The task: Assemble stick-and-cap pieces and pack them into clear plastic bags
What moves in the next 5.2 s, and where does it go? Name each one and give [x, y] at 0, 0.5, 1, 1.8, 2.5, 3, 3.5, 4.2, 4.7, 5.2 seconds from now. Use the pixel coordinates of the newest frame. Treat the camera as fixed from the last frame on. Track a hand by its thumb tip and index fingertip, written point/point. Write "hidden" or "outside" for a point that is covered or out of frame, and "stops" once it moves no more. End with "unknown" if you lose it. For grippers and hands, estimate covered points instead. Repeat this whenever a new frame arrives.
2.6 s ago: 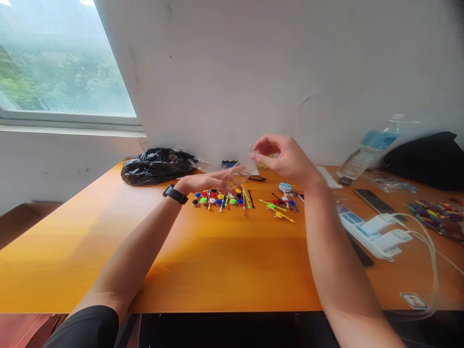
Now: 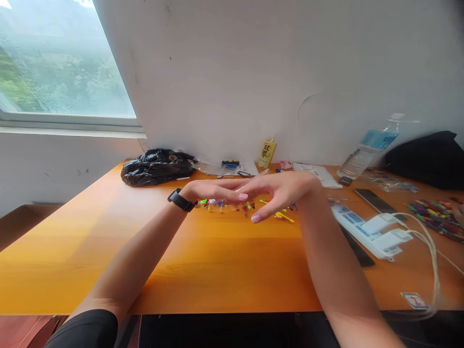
clear plastic zip bag: [232, 206] [229, 192] [231, 189] [230, 184] [226, 183] [221, 181] [224, 187] [230, 183] [229, 185] [227, 185]
green stick-and-cap piece: [271, 206] [271, 206] [271, 196] [271, 185] [250, 150] [243, 161] [242, 175] [229, 193] stops
red stick-and-cap piece: [276, 202] [276, 202] [276, 195] [276, 186] [249, 158] [241, 169] hidden hidden hidden hidden
left hand: [249, 199]/[267, 191] [239, 188]/[254, 180] [237, 188]/[253, 181] [219, 191]/[248, 178] [221, 177]/[248, 176] [221, 168]/[246, 168] [226, 174]/[248, 172] [230, 178]/[250, 176] stops
right hand: [256, 223]/[226, 209] [272, 185]/[264, 183] unknown

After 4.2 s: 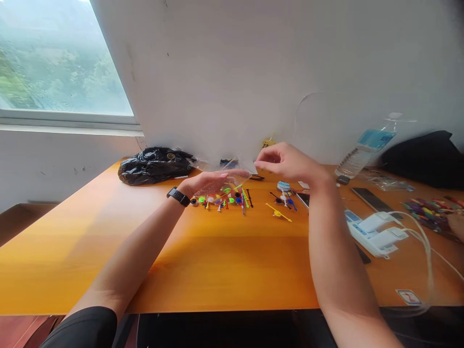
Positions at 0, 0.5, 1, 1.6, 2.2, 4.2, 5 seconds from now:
yellow stick-and-cap piece: [278, 213] [278, 213] [277, 213] [274, 210] [263, 178] [231, 184] [232, 188]
black stick-and-cap piece: [278, 200] [278, 200] [278, 200] [278, 200] [278, 200] [278, 199] [259, 160]
right hand: [253, 166]/[260, 171] [269, 214]/[269, 204] [267, 214]/[262, 207] [265, 209]/[259, 206] [272, 165]/[271, 163] [273, 201]/[281, 198] [264, 160]/[256, 159]

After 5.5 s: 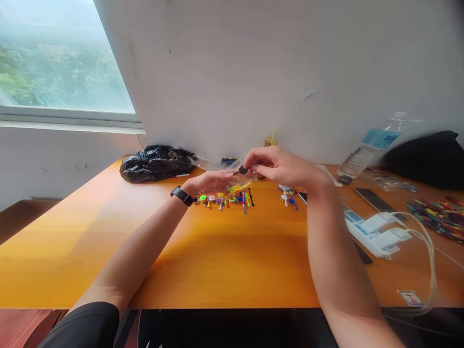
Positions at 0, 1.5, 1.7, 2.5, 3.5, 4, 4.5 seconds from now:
black stick-and-cap piece: [243, 170] [226, 193] stops
white stick-and-cap piece: [284, 196] [282, 197] [280, 196] [270, 154] [222, 182] [221, 184] [223, 186]
left hand: [234, 175]/[251, 172] [234, 174]/[253, 175] [234, 174]/[253, 176] [233, 172]/[252, 174] [229, 168]/[241, 177] [228, 168]/[250, 172] [230, 171]/[250, 175]
right hand: [252, 170]/[248, 171] [280, 205]/[288, 201] [274, 200]/[286, 198] [274, 160]/[276, 164] [232, 172]/[234, 171] [282, 182]/[287, 179] [283, 191]/[286, 185]

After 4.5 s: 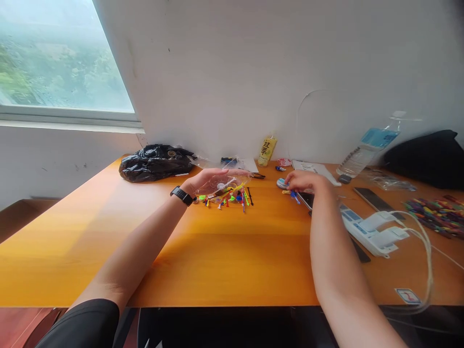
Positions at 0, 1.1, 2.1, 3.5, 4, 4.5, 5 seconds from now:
clear plastic zip bag: [225, 183] [223, 181] [226, 209] [232, 234] [239, 213] [236, 212] [239, 215]
green stick-and-cap piece: hidden hidden hidden [239, 234] [241, 227] [243, 219] [247, 220]
red stick-and-cap piece: hidden hidden hidden [241, 245] [253, 221] [242, 228] [249, 229]
yellow stick-and-cap piece: [235, 188] [233, 185] [231, 208] [235, 241] hidden hidden hidden
black stick-and-cap piece: [225, 190] [225, 188] [227, 216] [231, 240] [245, 218] [235, 223] [240, 226]
white stick-and-cap piece: [221, 186] hidden hidden [226, 240] [235, 222] hidden hidden
blue stick-and-cap piece: [294, 194] [224, 182] [223, 207] [224, 231] [236, 213] [228, 211] [233, 216]
left hand: [229, 171]/[249, 174] [228, 165]/[239, 175] [235, 213]/[239, 205] [224, 204]/[223, 205] [225, 205]/[219, 179] [237, 218]/[233, 217] [237, 240]/[234, 226]
right hand: [282, 190]/[285, 184] [229, 155]/[230, 169] [230, 198]/[235, 202] [243, 207]/[241, 206] [252, 200]/[250, 199] [254, 195]/[253, 187] [255, 193]/[251, 193]

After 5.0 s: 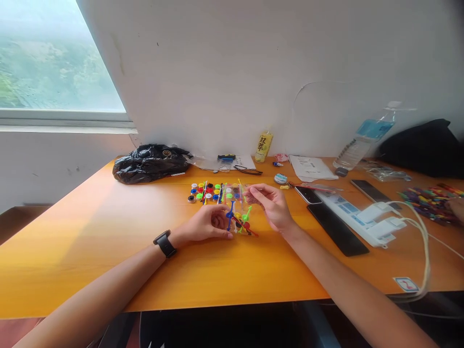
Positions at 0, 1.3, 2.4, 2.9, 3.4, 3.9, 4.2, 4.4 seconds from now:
clear plastic zip bag: [237, 213] [230, 229] [230, 232] [230, 237] [229, 229] [228, 228] [229, 233] [230, 233]
green stick-and-cap piece: [245, 217] [236, 231] [237, 234] [236, 239] [235, 231] [233, 230] [234, 234] [235, 234]
red stick-and-cap piece: [247, 226] [239, 242] [240, 246] [240, 251] [238, 242] [236, 240] [237, 247] [240, 247]
black stick-and-cap piece: [239, 224] [230, 239] [230, 243] [229, 247] [228, 239] [226, 237] [226, 243] [228, 242]
blue stick-and-cap piece: [230, 215] [220, 228] [220, 232] [220, 234] [219, 227] stops
left hand: [236, 238]/[232, 224] [227, 206]/[225, 205] [225, 205]/[223, 205] [230, 208]/[230, 207] [223, 205]/[223, 202] [223, 203]/[217, 207] [226, 207]/[226, 205] [227, 207]/[223, 212]
right hand: [252, 190]/[249, 190] [241, 201]/[238, 199] [240, 204]/[237, 205] [230, 209]/[230, 213] [239, 202]/[237, 201] [243, 203]/[237, 204] [241, 207]/[238, 209] [236, 207]/[239, 209]

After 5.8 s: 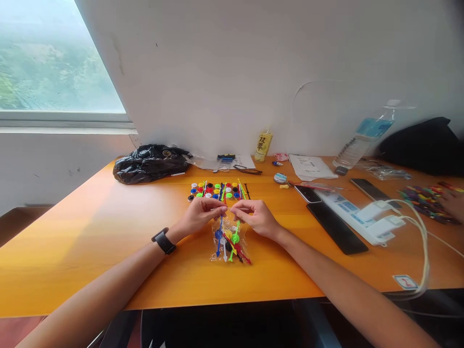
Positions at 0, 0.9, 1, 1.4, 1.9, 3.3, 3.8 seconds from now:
clear plastic zip bag: [229, 238] [228, 227] [228, 229] [231, 234] [230, 230] [229, 235] [231, 237]
green stick-and-cap piece: [236, 239] [233, 228] [233, 229] [238, 234] [235, 230] [234, 234] [237, 236]
red stick-and-cap piece: [239, 249] [236, 238] [236, 240] [242, 246] [239, 242] [239, 245] [242, 248]
yellow stick-and-cap piece: [229, 236] [227, 227] [227, 228] [232, 232] [229, 229] [227, 230] [231, 233]
black stick-and-cap piece: [228, 246] [226, 236] [226, 237] [231, 242] [229, 239] [227, 241] [231, 244]
white stick-and-cap piece: [223, 243] [222, 233] [221, 234] [225, 238] [224, 236] [221, 238] [225, 240]
blue stick-and-cap piece: [219, 235] [217, 224] [217, 225] [222, 229] [220, 227] [217, 230] [221, 233]
left hand: [229, 209]/[228, 212] [221, 203]/[221, 206] [225, 206]/[224, 205] [228, 211]/[228, 208] [225, 208]/[218, 212] [224, 210]/[223, 211] [230, 214]/[227, 211]
right hand: [231, 210]/[231, 215] [242, 205]/[234, 204] [240, 207]/[235, 205] [230, 210]/[231, 215] [237, 206]/[238, 212] [237, 211]/[230, 208] [230, 215]/[230, 218]

